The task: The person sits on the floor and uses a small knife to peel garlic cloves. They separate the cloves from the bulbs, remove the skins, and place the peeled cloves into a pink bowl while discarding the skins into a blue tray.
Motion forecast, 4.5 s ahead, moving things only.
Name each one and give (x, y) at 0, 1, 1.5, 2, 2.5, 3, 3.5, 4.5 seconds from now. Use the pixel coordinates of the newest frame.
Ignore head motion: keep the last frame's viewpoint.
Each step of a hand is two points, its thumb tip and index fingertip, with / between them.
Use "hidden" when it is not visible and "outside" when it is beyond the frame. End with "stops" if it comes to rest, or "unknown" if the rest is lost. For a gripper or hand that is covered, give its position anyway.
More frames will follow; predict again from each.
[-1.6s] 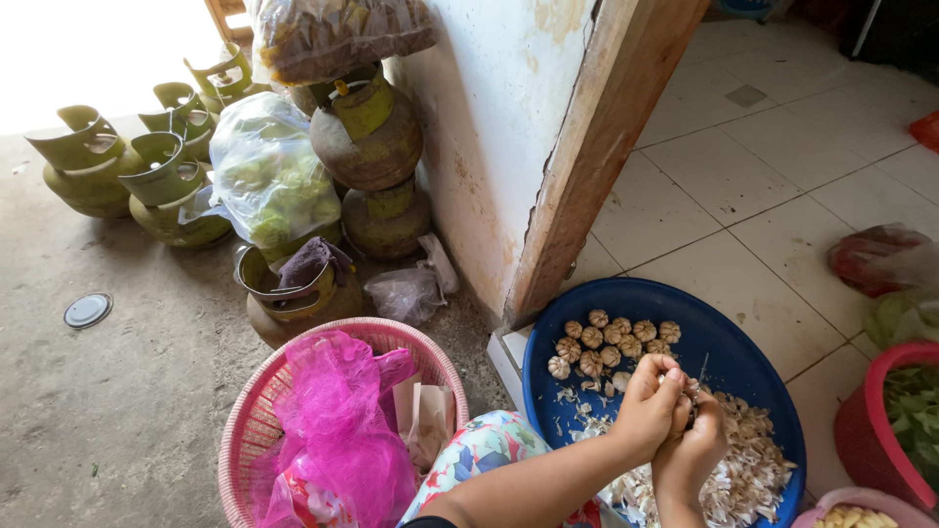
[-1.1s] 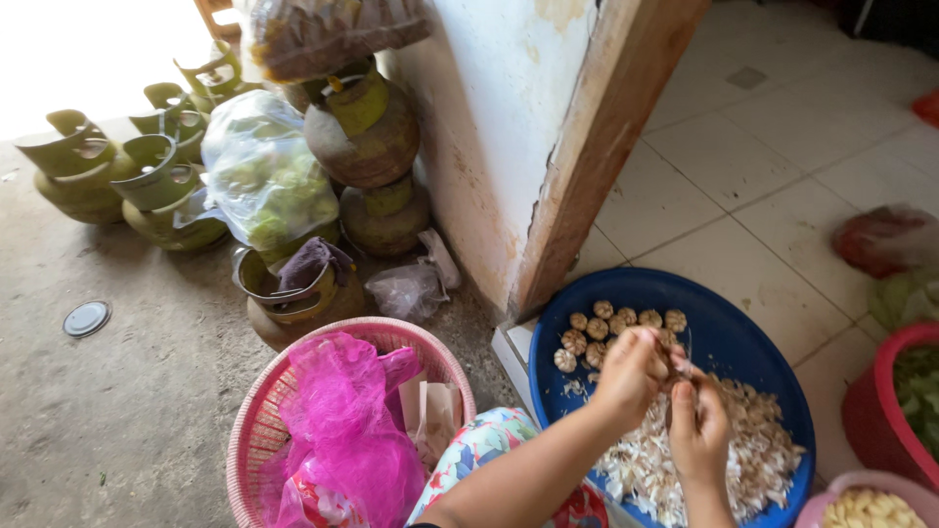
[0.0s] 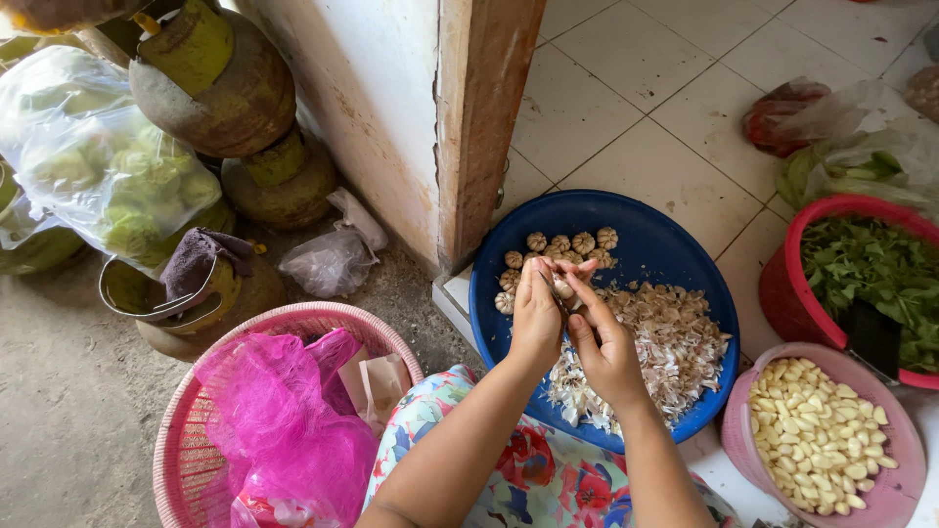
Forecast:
small knife: (562, 301) (564, 308) (561, 304) (617, 301) (616, 304) (617, 302) (633, 298) (641, 312)
partial garlic bulb: (562, 287) (565, 296) (564, 297) (588, 296) (594, 304) (593, 305) (557, 296) (607, 291)
garlic clove: hidden hidden hidden hidden hidden hidden (599, 309) (617, 303)
left hand: (534, 260)/(555, 270) (535, 267)/(557, 282) (535, 264)/(555, 281) (579, 279)/(600, 294) (582, 286)/(595, 297) (573, 289)/(590, 293) (531, 262)/(553, 281) (599, 294)/(603, 295)
right hand: (571, 317)/(572, 278) (571, 318)/(568, 283) (568, 319)/(560, 289) (591, 315)/(591, 306) (596, 315)/(586, 309) (595, 312)/(584, 309) (622, 302)/(597, 300) (614, 306)/(616, 295)

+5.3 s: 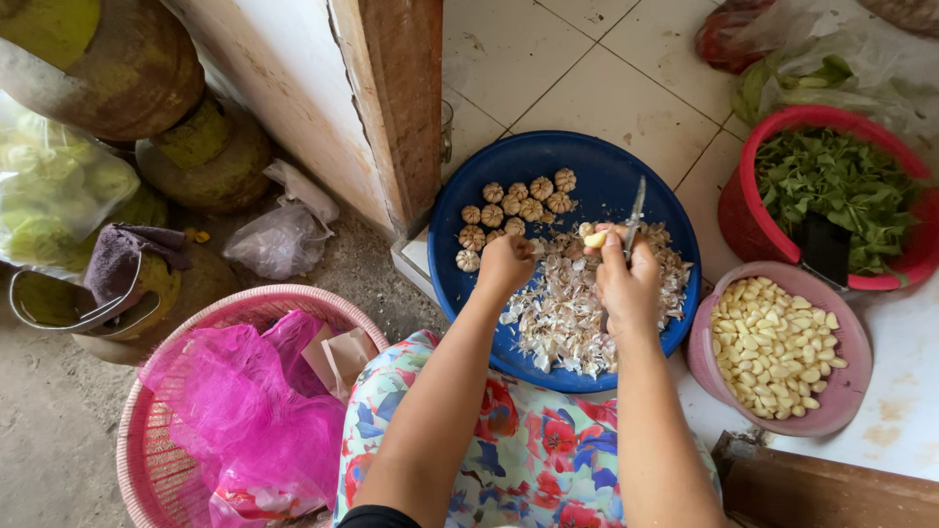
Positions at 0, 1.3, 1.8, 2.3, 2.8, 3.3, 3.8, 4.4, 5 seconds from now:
small knife: (632, 232) (656, 243) (642, 240) (643, 245) (854, 304) (661, 256) (638, 240) (592, 242) (593, 245)
garlic clove: (596, 239) (636, 239) (585, 249) (596, 254) hidden hidden hidden hidden hidden
garlic clove: hidden hidden hidden hidden hidden (641, 269) (599, 242) (577, 235) (579, 242)
left hand: (534, 251)/(529, 245) (585, 242)/(582, 230) (590, 254)/(588, 236) (603, 261)/(613, 236) (620, 268)/(613, 273) (624, 270)/(631, 244) (590, 253)/(586, 244) (577, 239)/(578, 227) (580, 241)/(583, 232)
right hand: (610, 235)/(598, 232) (657, 240)/(631, 231) (609, 243)/(601, 248) (605, 257)/(607, 259) (800, 288)/(814, 280) (657, 268)/(647, 232) (611, 252)/(609, 231) (593, 265)/(596, 222) (594, 257)/(595, 236)

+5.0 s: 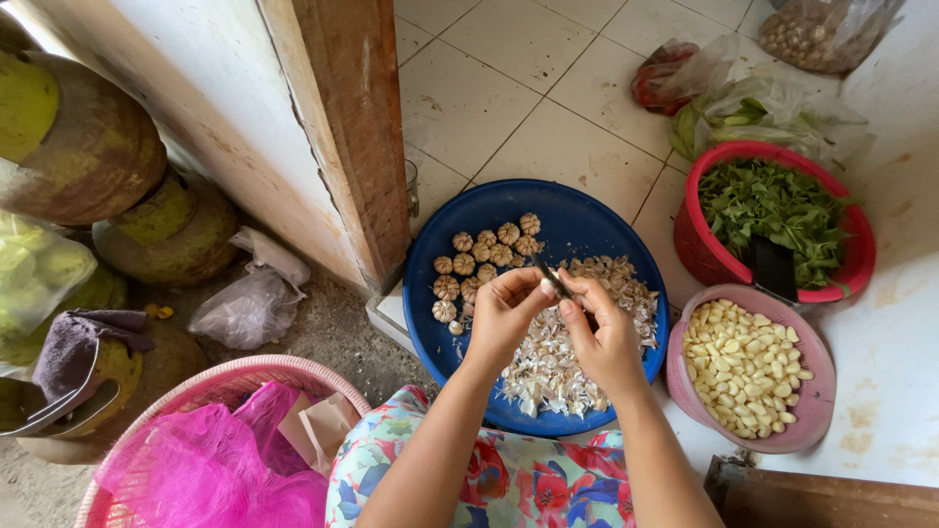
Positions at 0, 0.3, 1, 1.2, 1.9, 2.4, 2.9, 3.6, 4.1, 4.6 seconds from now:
small knife: (562, 289) (560, 281) (567, 284) (571, 290) (571, 284) (579, 274) (597, 269) (614, 294) (618, 311) (647, 304)
garlic clove: (549, 286) (554, 289) (561, 293) (558, 293) (557, 293) (563, 292) (556, 286) (545, 284) (594, 305) hidden
left hand: (550, 286)/(552, 276) (555, 294)/(558, 283) (562, 303)/(561, 284) (561, 303)/(558, 286) (561, 300)/(561, 286) (558, 301)/(563, 283) (558, 297)/(560, 267) (537, 273)/(545, 270) (554, 295)/(560, 307) (507, 261)/(516, 269)
right hand: (565, 300)/(563, 281) (569, 301)/(563, 293) (584, 309)/(576, 305) (584, 314)/(574, 292) (585, 304)/(570, 288) (593, 301)/(581, 281) (609, 293)/(598, 274) (592, 296)/(593, 281) (593, 316)/(598, 304) (617, 302)/(627, 304)

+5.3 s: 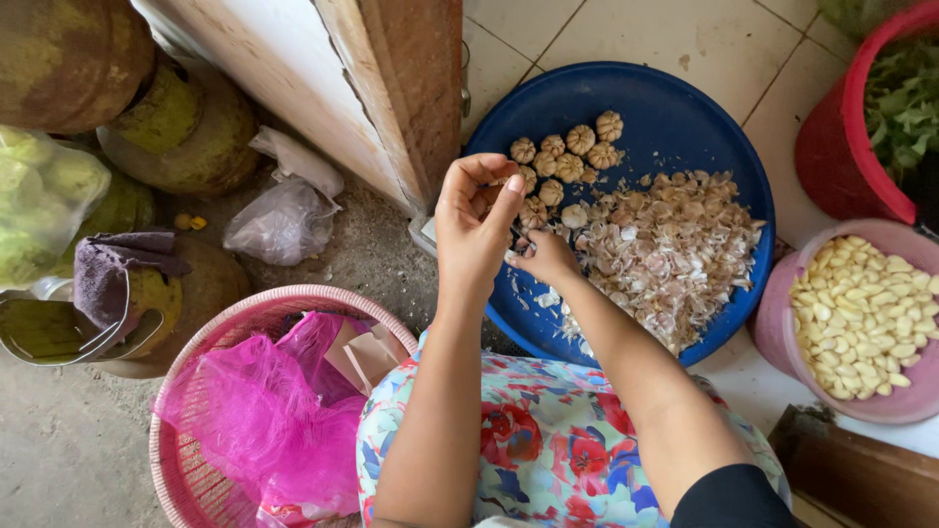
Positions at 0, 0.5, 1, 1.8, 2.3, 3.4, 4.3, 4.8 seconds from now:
small knife: (519, 238) (563, 206) (696, 259) (715, 238) (728, 237) (647, 224) (656, 244) (678, 256)
garlic clove: (511, 257) (539, 218) (638, 267) (665, 253) (664, 258) (627, 226) (641, 249) (652, 260)
left hand: (517, 182)/(503, 167) (534, 194)/(535, 185) (628, 266)/(621, 246) (643, 246)/(643, 233) (643, 244)/(654, 230) (623, 222)/(621, 205) (631, 241)/(627, 195) (640, 247)/(644, 224)
right hand: (513, 264)/(525, 251) (541, 217)/(548, 221) (653, 262)/(638, 262) (666, 243)/(660, 243) (687, 237)/(680, 236) (653, 257)/(643, 211) (664, 255)/(653, 245) (699, 259)/(684, 246)

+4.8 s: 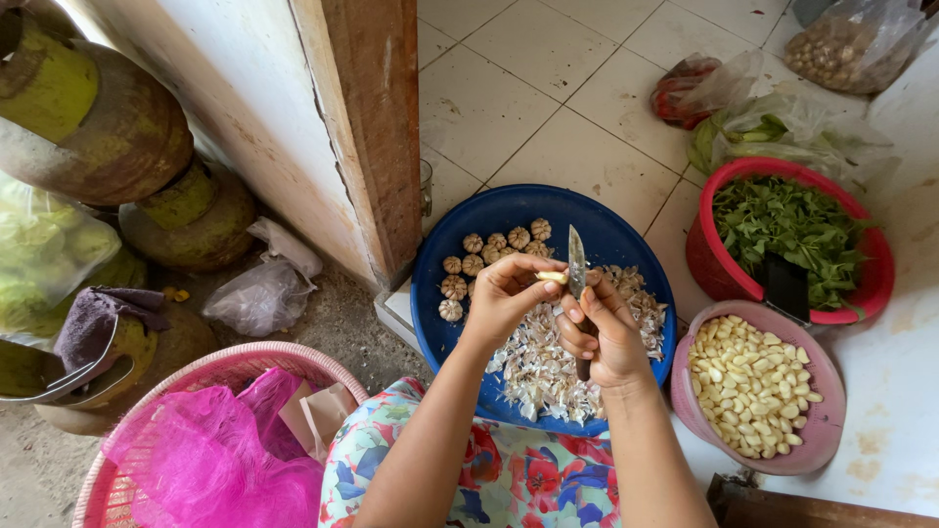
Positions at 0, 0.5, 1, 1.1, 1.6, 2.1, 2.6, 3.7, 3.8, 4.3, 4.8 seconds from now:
small knife: (578, 287) (576, 276) (567, 278) (568, 278) (575, 273) (577, 268) (617, 280) (549, 284) (527, 294) (481, 311) (494, 310)
garlic clove: (552, 277) (557, 276) (555, 272) (554, 272) (550, 265) (536, 264) (550, 282) hidden hidden hidden hidden
left hand: (553, 283)/(553, 266) (561, 282)/(562, 269) (556, 278)/(555, 267) (555, 278)/(555, 267) (550, 273)/(553, 261) (541, 267)/(544, 248) (552, 278)/(553, 268) (468, 231)/(479, 247) (460, 230)/(466, 237) (458, 236)/(469, 246) (464, 233)/(472, 244)
right hand: (593, 289)/(581, 280) (584, 286)/(574, 279) (575, 294)/(561, 269) (577, 294)/(563, 271) (584, 288)/(575, 271) (586, 288)/(577, 267) (588, 297)/(595, 292) (537, 302)/(550, 304) (518, 310)/(528, 307) (480, 318)/(483, 310) (492, 319)/(501, 320)

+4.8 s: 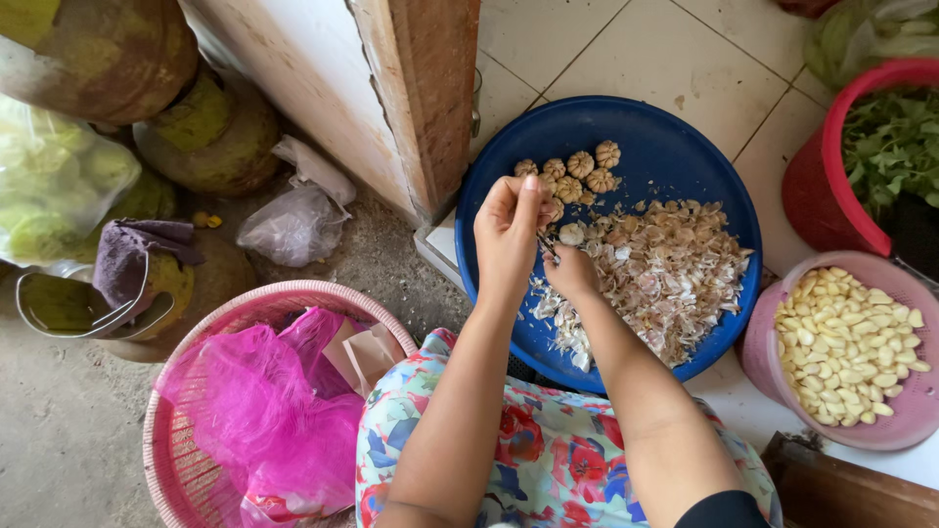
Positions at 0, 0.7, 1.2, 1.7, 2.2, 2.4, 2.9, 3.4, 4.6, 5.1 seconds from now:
small knife: (547, 249) (591, 212) (645, 166) (695, 246) (744, 253) (758, 243) (729, 248) (727, 249) (665, 212) (633, 263)
papery garlic piece: hidden hidden hidden hidden hidden hidden hidden (572, 263) (638, 218) (612, 245)
left hand: (533, 180)/(542, 193) (548, 191)/(546, 194) (568, 190)/(552, 171) (634, 236)/(634, 222) (588, 217)/(589, 225) (563, 229)/(555, 243) (555, 277)/(561, 265) (569, 269)/(578, 257) (615, 232)/(611, 224) (599, 253)/(602, 226)
right hand: (545, 259)/(554, 260) (523, 272)/(530, 258) (609, 169)/(609, 172) (660, 240)/(649, 238) (721, 262)/(703, 249) (727, 258)/(720, 242) (703, 259)/(701, 245) (706, 267)/(705, 254) (637, 234)/(638, 232) (606, 259)/(610, 254)

